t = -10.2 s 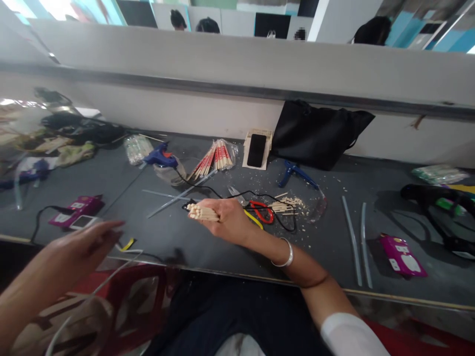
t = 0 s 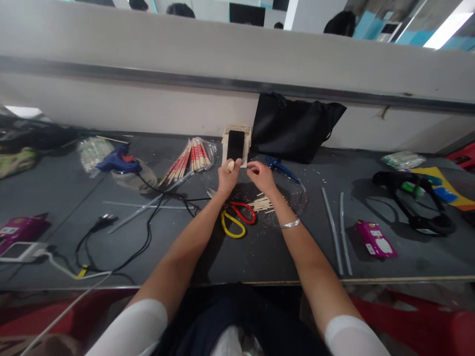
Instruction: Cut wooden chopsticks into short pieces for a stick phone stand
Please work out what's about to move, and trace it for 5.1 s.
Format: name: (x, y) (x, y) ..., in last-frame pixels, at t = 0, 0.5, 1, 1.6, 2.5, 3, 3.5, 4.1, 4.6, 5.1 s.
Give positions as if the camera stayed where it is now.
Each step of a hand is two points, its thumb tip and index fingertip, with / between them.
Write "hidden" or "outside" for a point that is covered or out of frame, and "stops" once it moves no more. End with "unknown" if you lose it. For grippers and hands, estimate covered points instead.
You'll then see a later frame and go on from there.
bundle of bare wooden chopsticks: (230, 167) (230, 167) (232, 169) (227, 168) hidden hidden (53, 206) (141, 203) (88, 207) (99, 196)
black power plug with cord: (105, 222) (105, 222) (105, 222) (105, 222) hidden hidden (105, 182) (173, 191) (229, 268) (172, 148)
right hand: (244, 171)/(241, 168) (243, 172)/(238, 172) (245, 169)/(241, 170) (246, 166)/(243, 169) (244, 164)/(241, 167) (249, 161)/(246, 163) (222, 180)/(218, 172) (179, 193)/(180, 195) (229, 273)/(214, 269) (161, 151)/(166, 154)

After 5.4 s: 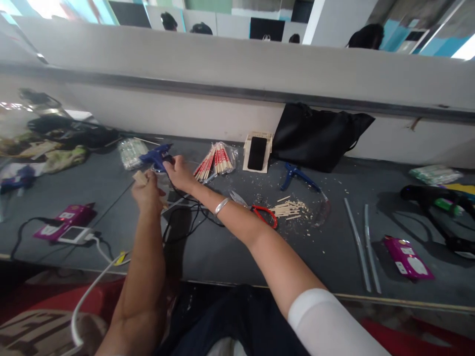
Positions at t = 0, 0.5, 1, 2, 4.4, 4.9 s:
bundle of bare wooden chopsticks: (145, 185) (206, 159) (309, 176) (227, 190) (225, 188) (229, 191)
blue glue gun with orange trigger: (157, 158) (225, 136) (333, 171) (317, 175) stops
black power plug with cord: (169, 159) (234, 144) (346, 173) (425, 257) hidden hidden
clear plastic jar: (191, 173) (223, 166) (319, 190) stops
left hand: (154, 172)/(156, 174) (222, 152)/(221, 154) (316, 178)/(312, 181) (246, 183)/(244, 185) (243, 177)/(240, 184) (246, 181)/(242, 187)
right hand: (159, 161)/(165, 163) (230, 145)/(231, 147) (338, 173)/(340, 179) (417, 255)/(432, 267) (327, 175)/(330, 171) (315, 178)/(317, 177)

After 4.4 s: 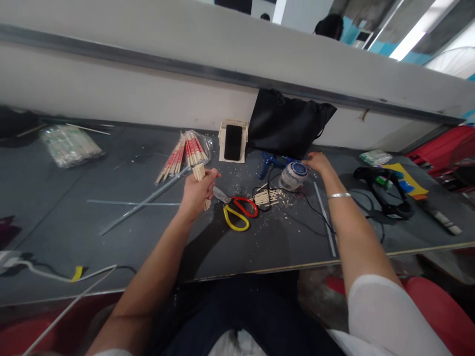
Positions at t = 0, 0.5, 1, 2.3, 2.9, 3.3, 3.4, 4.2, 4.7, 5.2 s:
bundle of bare wooden chopsticks: (201, 182) (206, 185) (207, 185) (205, 182) (189, 171) (208, 160) (210, 158) (215, 161) (214, 163) (219, 164)
blue glue gun with orange trigger: (290, 162) (292, 162) (335, 134) (303, 170) stops
left hand: (220, 168)/(217, 176) (224, 172)/(220, 179) (225, 173)/(221, 181) (217, 165)/(215, 180) (199, 152)/(199, 170) (221, 150)/(216, 168) (222, 149)/(217, 167) (225, 165)/(223, 169) stops
right hand: (299, 162)/(302, 159) (289, 166)/(291, 165) (335, 139)/(327, 128) (260, 220)/(262, 221) (325, 240)/(322, 244) (261, 220)/(256, 214) (248, 215)/(245, 212) (212, 166)/(214, 163) stops

